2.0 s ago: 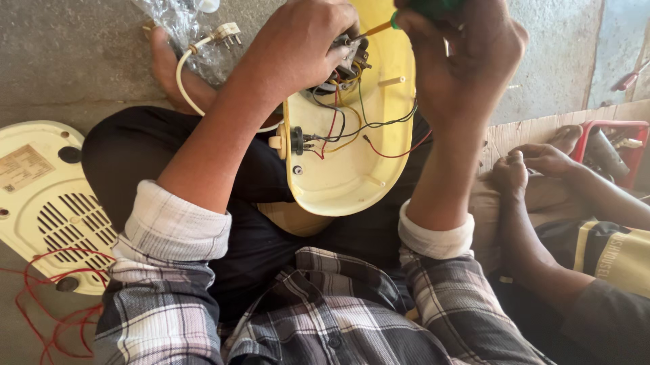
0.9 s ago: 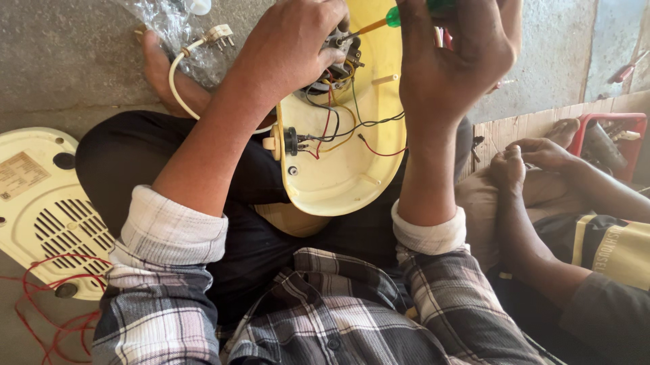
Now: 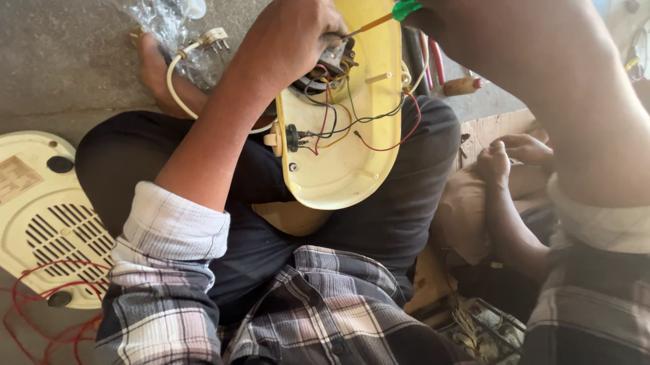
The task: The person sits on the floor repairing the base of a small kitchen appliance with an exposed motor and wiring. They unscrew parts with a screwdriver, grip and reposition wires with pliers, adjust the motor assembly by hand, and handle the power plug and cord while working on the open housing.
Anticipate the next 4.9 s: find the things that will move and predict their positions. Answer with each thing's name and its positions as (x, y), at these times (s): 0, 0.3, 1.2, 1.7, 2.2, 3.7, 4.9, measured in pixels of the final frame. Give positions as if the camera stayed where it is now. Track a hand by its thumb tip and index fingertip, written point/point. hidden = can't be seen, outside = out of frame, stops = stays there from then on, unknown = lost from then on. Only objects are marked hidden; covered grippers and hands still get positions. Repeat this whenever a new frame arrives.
cream appliance housing with motor and wiring: (340, 101) (341, 99) (351, 89) (354, 89) (353, 88) (352, 91) (354, 94)
long green-handled screwdriver: (396, 14) (372, 14) (371, 21) (371, 22) (371, 20) hidden hidden
left hand: (335, 37)/(343, 28) (332, 30)/(343, 25) (333, 25)/(345, 24) (345, 39)/(348, 24) (349, 48)/(342, 25) (352, 49)/(341, 21) (354, 45)/(350, 31)
right hand: (424, 14)/(440, 4) (406, 13)/(422, 6) (400, 12)/outside (415, 17)/(428, 3) (406, 3)/outside unknown

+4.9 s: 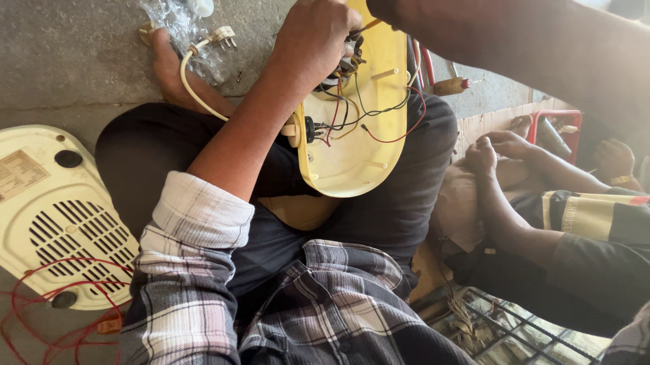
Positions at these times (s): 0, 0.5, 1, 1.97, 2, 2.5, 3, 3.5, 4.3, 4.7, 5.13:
cream appliance housing with motor and wiring: (351, 93) (351, 94) (350, 92) (346, 90) (346, 90) (339, 93) (337, 93) (314, 82) (229, 71) (236, 61) (238, 41)
long green-handled screwdriver: hidden hidden (372, 26) hidden hidden hidden (453, 35) (391, 67) stops
left hand: (352, 47)/(349, 33) (352, 47)/(347, 40) (344, 45)/(339, 30) (330, 24)/(334, 19) (328, 25)/(332, 19) (331, 35)/(326, 28) (335, 41)/(327, 34) (300, 19)/outside outside outside outside

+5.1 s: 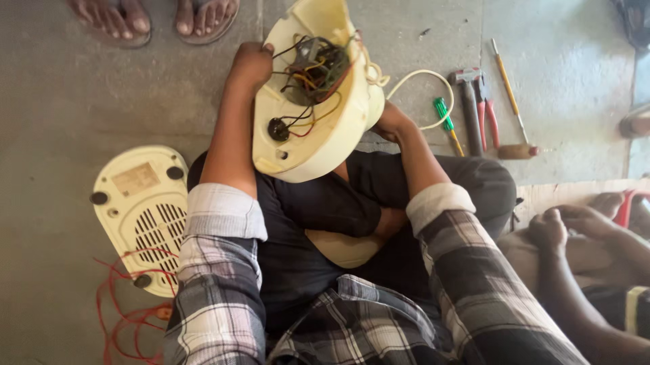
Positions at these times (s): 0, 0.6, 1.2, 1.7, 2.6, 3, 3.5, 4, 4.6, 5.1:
cream appliance housing with motor and wiring: (315, 91) (331, 82) (331, 85) (329, 86) (331, 85) (332, 85) (332, 84) (266, 75) (249, 53) (244, 56)
left hand: (277, 32)/(277, 46) (287, 33)/(282, 44) (285, 38)/(281, 47) (285, 37)/(280, 45) (285, 36)/(280, 42) (286, 36)/(282, 43) (284, 39)/(279, 47) (238, 33)/(227, 41) (216, 17)/(222, 23) (218, 7)/(212, 17)
right hand: (346, 94)/(339, 90) (354, 97)/(345, 95) (353, 104)/(347, 100) (352, 103)/(345, 101) (356, 98)/(350, 94) (357, 99)/(352, 93) (360, 101)/(356, 93) (324, 85)/(319, 86) (310, 73)/(306, 72) (416, 63)/(438, 53)

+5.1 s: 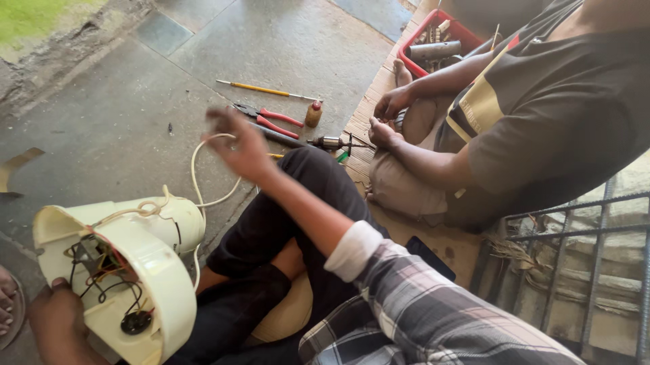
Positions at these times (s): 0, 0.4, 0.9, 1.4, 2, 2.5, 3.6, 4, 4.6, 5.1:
cream appliance housing with motor and wiring: (122, 272) (127, 269) (119, 273) (128, 270) (126, 284) (49, 306) (164, 254) (210, 223) (246, 200) (248, 207)
short green-handled screwdriver: (342, 157) (342, 157) (342, 157) (342, 157) (342, 157) (342, 157) (321, 122) (284, 131) (191, 151) (183, 168)
left hand: (56, 277)/(64, 285) (53, 275)/(61, 279) (43, 277)/(52, 284) (54, 276)/(66, 279) (50, 300)/(65, 298) outside (103, 288)/(112, 283) (131, 257)/(126, 263) (198, 196)/(183, 186) (214, 203)/(201, 191)
right hand: (207, 141)/(210, 118) (286, 124)/(279, 113) (295, 159)/(294, 156) (296, 154)/(295, 146) (305, 157)/(310, 155) (301, 204)/(293, 190) (320, 141)/(318, 133) (286, 141)/(284, 108) (211, 141)/(224, 94) (201, 170)/(192, 133)

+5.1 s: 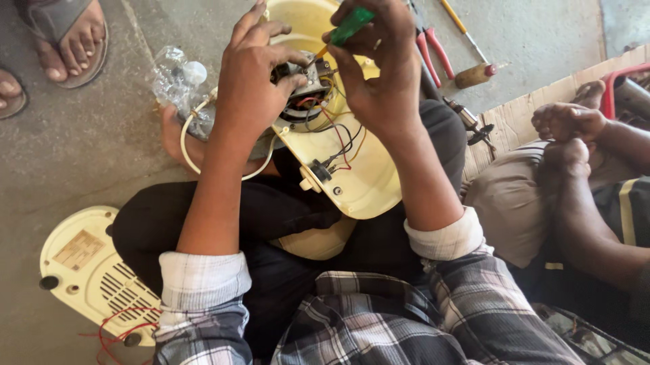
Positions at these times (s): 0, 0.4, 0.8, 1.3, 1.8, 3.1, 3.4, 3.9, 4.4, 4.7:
cream appliance housing with motor and wiring: (330, 112) (332, 107) (333, 100) (340, 99) (340, 102) (341, 100) (340, 101) (343, 99) stops
short green-handled screwdriver: (340, 35) (334, 39) (337, 30) (322, 23) (323, 22) (318, 19) (321, 24) (321, 20) (329, 24) (329, 25)
left hand: (304, 82)/(304, 62) (305, 81)/(307, 60) (306, 75)/(305, 58) (310, 73)/(307, 57) (310, 72)/(310, 57) (317, 70)/(312, 57) (317, 71)/(313, 56) (315, 74)/(317, 55) stops
right hand: (333, 46)/(370, 2) (328, 50)/(355, 8) (328, 24)/outside (330, 4)/outside (333, 6)/outside (320, 5)/outside (319, 3)/outside (322, 3)/outside (341, 8)/outside (341, 11)/outside

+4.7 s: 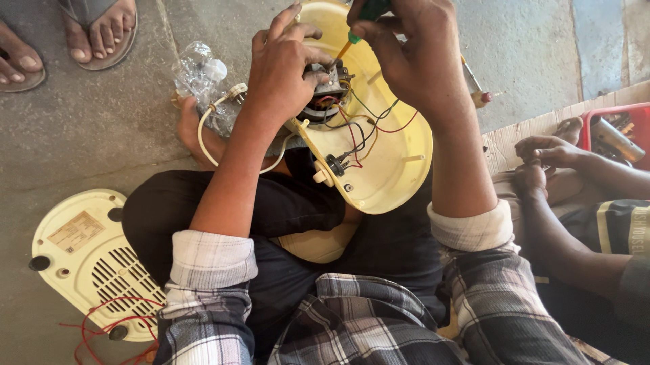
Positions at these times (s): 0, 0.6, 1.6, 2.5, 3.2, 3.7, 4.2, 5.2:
cream appliance housing with motor and wiring: (352, 109) (350, 112) (304, 119) (330, 117) (338, 119) stops
red-handled pliers: hidden hidden (409, 60) (366, 58) (357, 60) (355, 60) (357, 57) (361, 69)
left hand: (327, 80)/(332, 64) (322, 80)/(327, 66) (242, 46)/(256, 12) (312, 72)/(314, 52) (320, 92)/(309, 65) (321, 90)/(308, 65) (325, 89)/(310, 67) (282, 18)/(296, 10)
right hand: (365, 25)/(362, 14) (364, 28)/(356, 8) (403, 74)/(405, 80) (395, 66)/(381, 48) (392, 64)/(381, 48) (394, 60)/(383, 42) (389, 50)/(392, 29) (400, 74)/(402, 40)

